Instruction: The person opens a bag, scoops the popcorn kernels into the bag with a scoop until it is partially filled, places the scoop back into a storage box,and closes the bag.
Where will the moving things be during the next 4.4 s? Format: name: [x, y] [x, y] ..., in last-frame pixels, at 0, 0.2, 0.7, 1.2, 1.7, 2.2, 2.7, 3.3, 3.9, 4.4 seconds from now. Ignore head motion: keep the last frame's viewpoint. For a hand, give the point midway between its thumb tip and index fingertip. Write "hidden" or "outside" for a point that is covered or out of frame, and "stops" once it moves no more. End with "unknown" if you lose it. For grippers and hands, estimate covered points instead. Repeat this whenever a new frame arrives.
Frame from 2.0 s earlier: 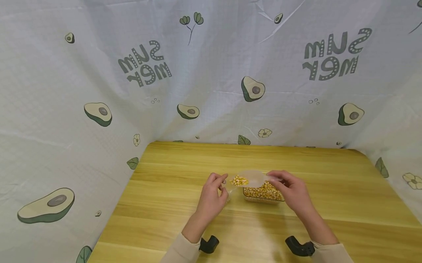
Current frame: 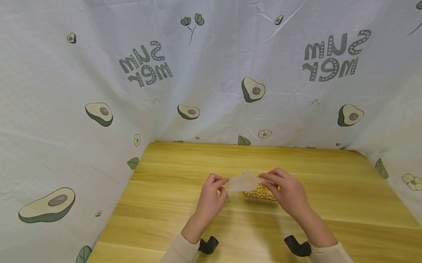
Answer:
translucent plastic scoop: [245, 182] [250, 179] [269, 177] [274, 185] [282, 187] [280, 187] [275, 187] [273, 187] stops
right hand: [270, 182] [277, 180] [297, 181] [301, 187] [308, 188] [304, 188] [297, 189] stops

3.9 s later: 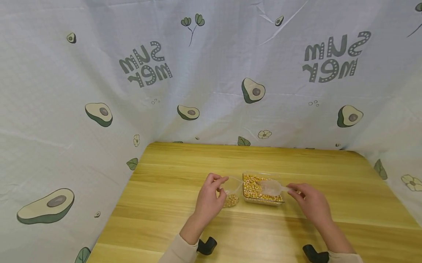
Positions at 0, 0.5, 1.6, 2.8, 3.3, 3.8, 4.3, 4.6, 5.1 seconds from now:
translucent plastic scoop: [272, 188] [271, 188] [271, 188] [274, 188] [275, 186] [274, 184] [263, 181] [255, 181] [251, 182]
right hand: [297, 191] [295, 193] [298, 194] [303, 194] [304, 191] [303, 188] [292, 186] [286, 185] [282, 184]

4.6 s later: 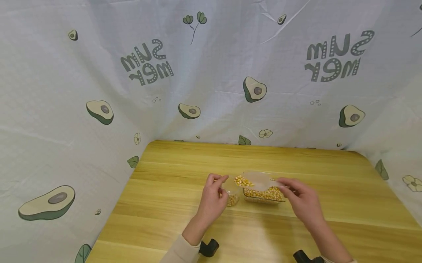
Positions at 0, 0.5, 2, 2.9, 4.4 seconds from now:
translucent plastic scoop: [256, 180] [252, 181] [252, 181] [269, 177] [285, 188]
right hand: [286, 184] [283, 183] [280, 182] [302, 181] [312, 188]

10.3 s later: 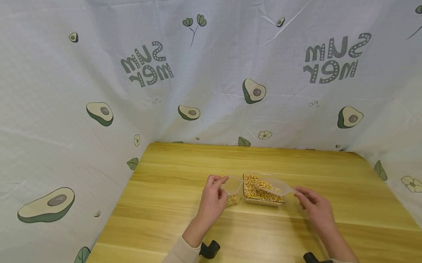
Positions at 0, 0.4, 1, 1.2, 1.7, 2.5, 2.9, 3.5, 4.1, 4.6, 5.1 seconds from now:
translucent plastic scoop: [276, 187] [277, 185] [271, 182] [265, 181] [255, 182] [251, 182] [252, 182] [252, 182] [253, 183] [255, 182] [265, 180]
right hand: [305, 191] [305, 189] [299, 184] [295, 184] [286, 182] [282, 182] [282, 183] [281, 184] [282, 184] [286, 183] [297, 182]

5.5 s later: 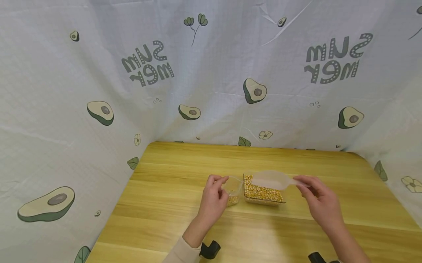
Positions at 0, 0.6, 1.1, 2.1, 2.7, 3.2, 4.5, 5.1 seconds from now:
translucent plastic scoop: [273, 180] [283, 185] [285, 189] [279, 190] [276, 190] stops
right hand: [305, 183] [314, 187] [315, 189] [303, 192] [299, 192] stops

